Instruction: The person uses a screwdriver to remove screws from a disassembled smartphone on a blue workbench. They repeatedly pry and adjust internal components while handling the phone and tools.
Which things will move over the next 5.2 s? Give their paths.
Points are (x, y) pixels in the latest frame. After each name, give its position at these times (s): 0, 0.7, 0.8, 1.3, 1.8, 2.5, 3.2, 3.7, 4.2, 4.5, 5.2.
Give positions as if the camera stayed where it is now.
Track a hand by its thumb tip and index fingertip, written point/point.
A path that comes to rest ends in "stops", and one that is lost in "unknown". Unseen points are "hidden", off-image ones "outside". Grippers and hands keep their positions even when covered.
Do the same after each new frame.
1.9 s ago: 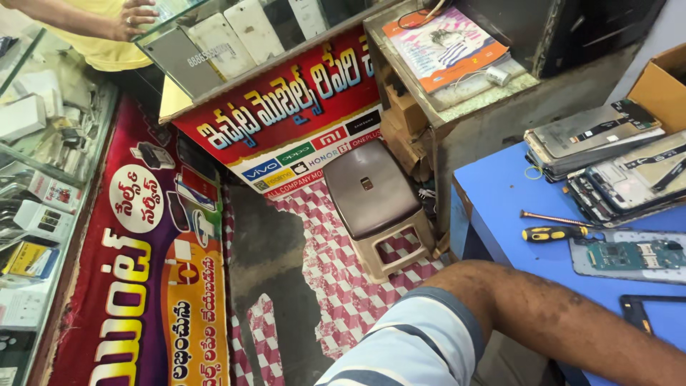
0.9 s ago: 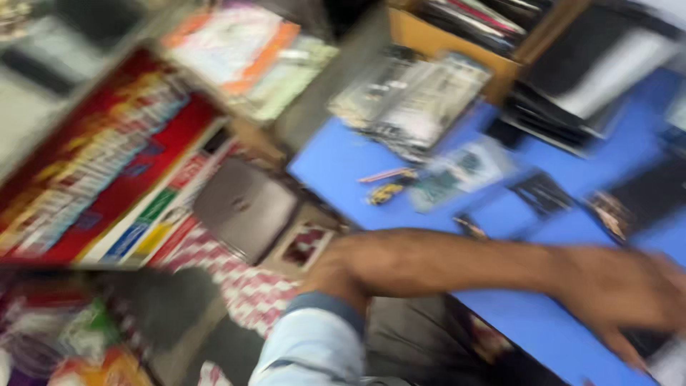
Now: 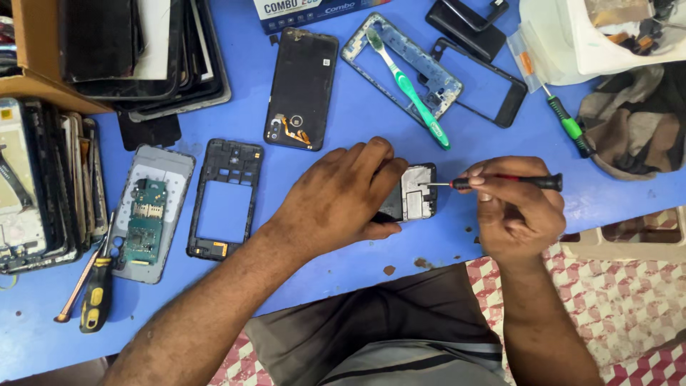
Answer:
opened smartphone chassis with silver plate: (388, 195) (379, 203) (380, 202) (384, 203) (385, 202) (375, 200) (397, 201) stops
red and black precision screwdriver: (494, 183) (496, 188) (492, 187) (494, 182) (482, 191) (485, 185) (493, 195) (485, 191) stops
left hand: (393, 238)/(402, 165) (376, 229)/(382, 165) (377, 228)/(380, 165) (382, 230)/(384, 166) (384, 230)/(385, 166) (373, 228)/(377, 162) (401, 244)/(403, 171) (400, 242)/(400, 172) stops
right hand: (479, 181)/(478, 179) (472, 197)/(468, 195) (474, 196)/(471, 194) (472, 197)/(468, 193) (470, 199)/(465, 197) (461, 205)/(456, 203) (473, 191)/(468, 197) (465, 192)/(464, 196) stops

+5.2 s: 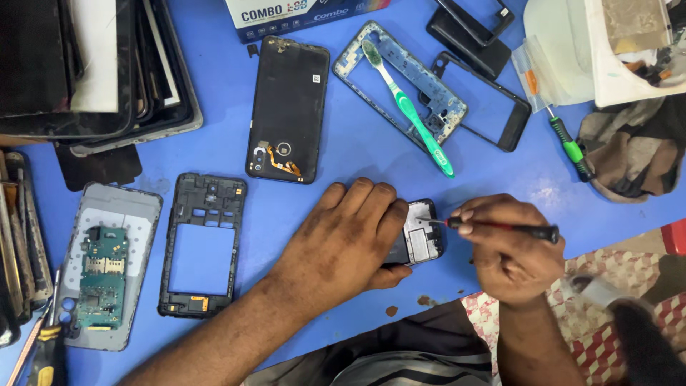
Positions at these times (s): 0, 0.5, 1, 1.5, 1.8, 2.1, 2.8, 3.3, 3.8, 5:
red and black precision screwdriver: (491, 226) (492, 225) (492, 227) (490, 226) (490, 229) (490, 226) (489, 224) (486, 201) (485, 203) (484, 207)
left hand: (401, 280)/(395, 208) (402, 281)/(396, 209) (399, 281)/(396, 210) (400, 282)/(395, 213) (400, 282)/(397, 213) (394, 284)/(395, 218) (395, 287)/(397, 217) (393, 274)/(393, 207) (397, 262)/(396, 201) (400, 257)/(394, 203)
right hand: (468, 224)/(469, 230) (469, 227)/(467, 225) (472, 225)/(470, 224) (469, 225)/(468, 226) (470, 233)/(467, 228) (475, 227)/(471, 223) (476, 218)/(470, 217) (475, 210)/(475, 198) (447, 217)/(455, 214) (454, 221)/(460, 218)

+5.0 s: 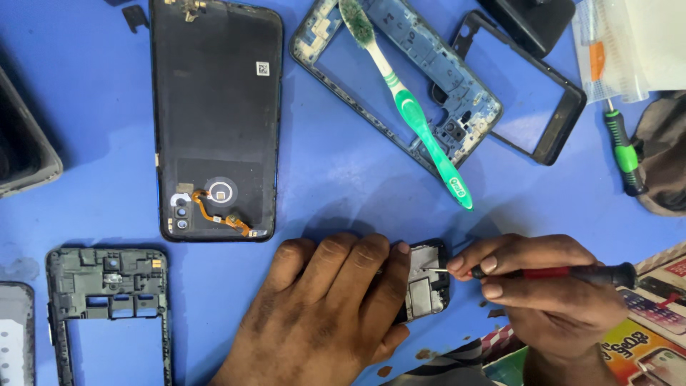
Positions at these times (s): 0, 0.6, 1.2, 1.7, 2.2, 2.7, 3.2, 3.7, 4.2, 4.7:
left hand: (404, 325)/(396, 249) (402, 323)/(399, 252) (402, 330)/(399, 253) (403, 335)/(400, 259) (401, 338)/(401, 259) (399, 337)/(399, 264) (399, 336)/(397, 264) (397, 339)/(395, 262) stops

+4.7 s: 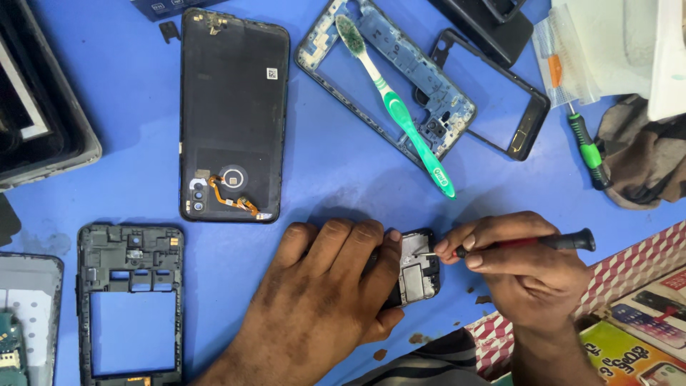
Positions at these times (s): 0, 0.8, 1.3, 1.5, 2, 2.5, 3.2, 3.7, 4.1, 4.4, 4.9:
opened smartphone chassis with silver plate: (384, 272) (384, 274) (385, 274) (386, 274) (388, 274) (394, 305) stops
red and black precision screwdriver: (508, 247) (506, 249) (503, 251) (504, 250) (502, 273) (494, 272) (493, 272) (499, 264) (498, 264) (492, 270) (494, 273)
left hand: (394, 318)/(389, 243) (393, 319)/(390, 244) (393, 319)/(390, 247) (395, 319)/(391, 247) (407, 310)/(390, 240) (406, 310)/(401, 244) (391, 324)/(396, 233) stops
right hand: (469, 251)/(476, 259) (471, 256)/(475, 261) (472, 252)/(474, 260) (472, 256)/(474, 261) (463, 271)/(467, 273) (445, 270)/(462, 267) (447, 274)/(464, 268) (450, 273)/(466, 268) stops

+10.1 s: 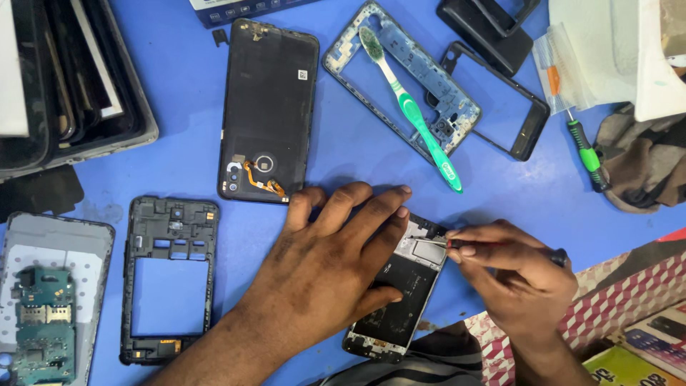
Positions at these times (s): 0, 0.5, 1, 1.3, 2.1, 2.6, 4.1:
red and black precision screwdriver: (492, 248) (493, 254) (495, 250) (493, 256) (491, 256) (489, 252) (500, 261)

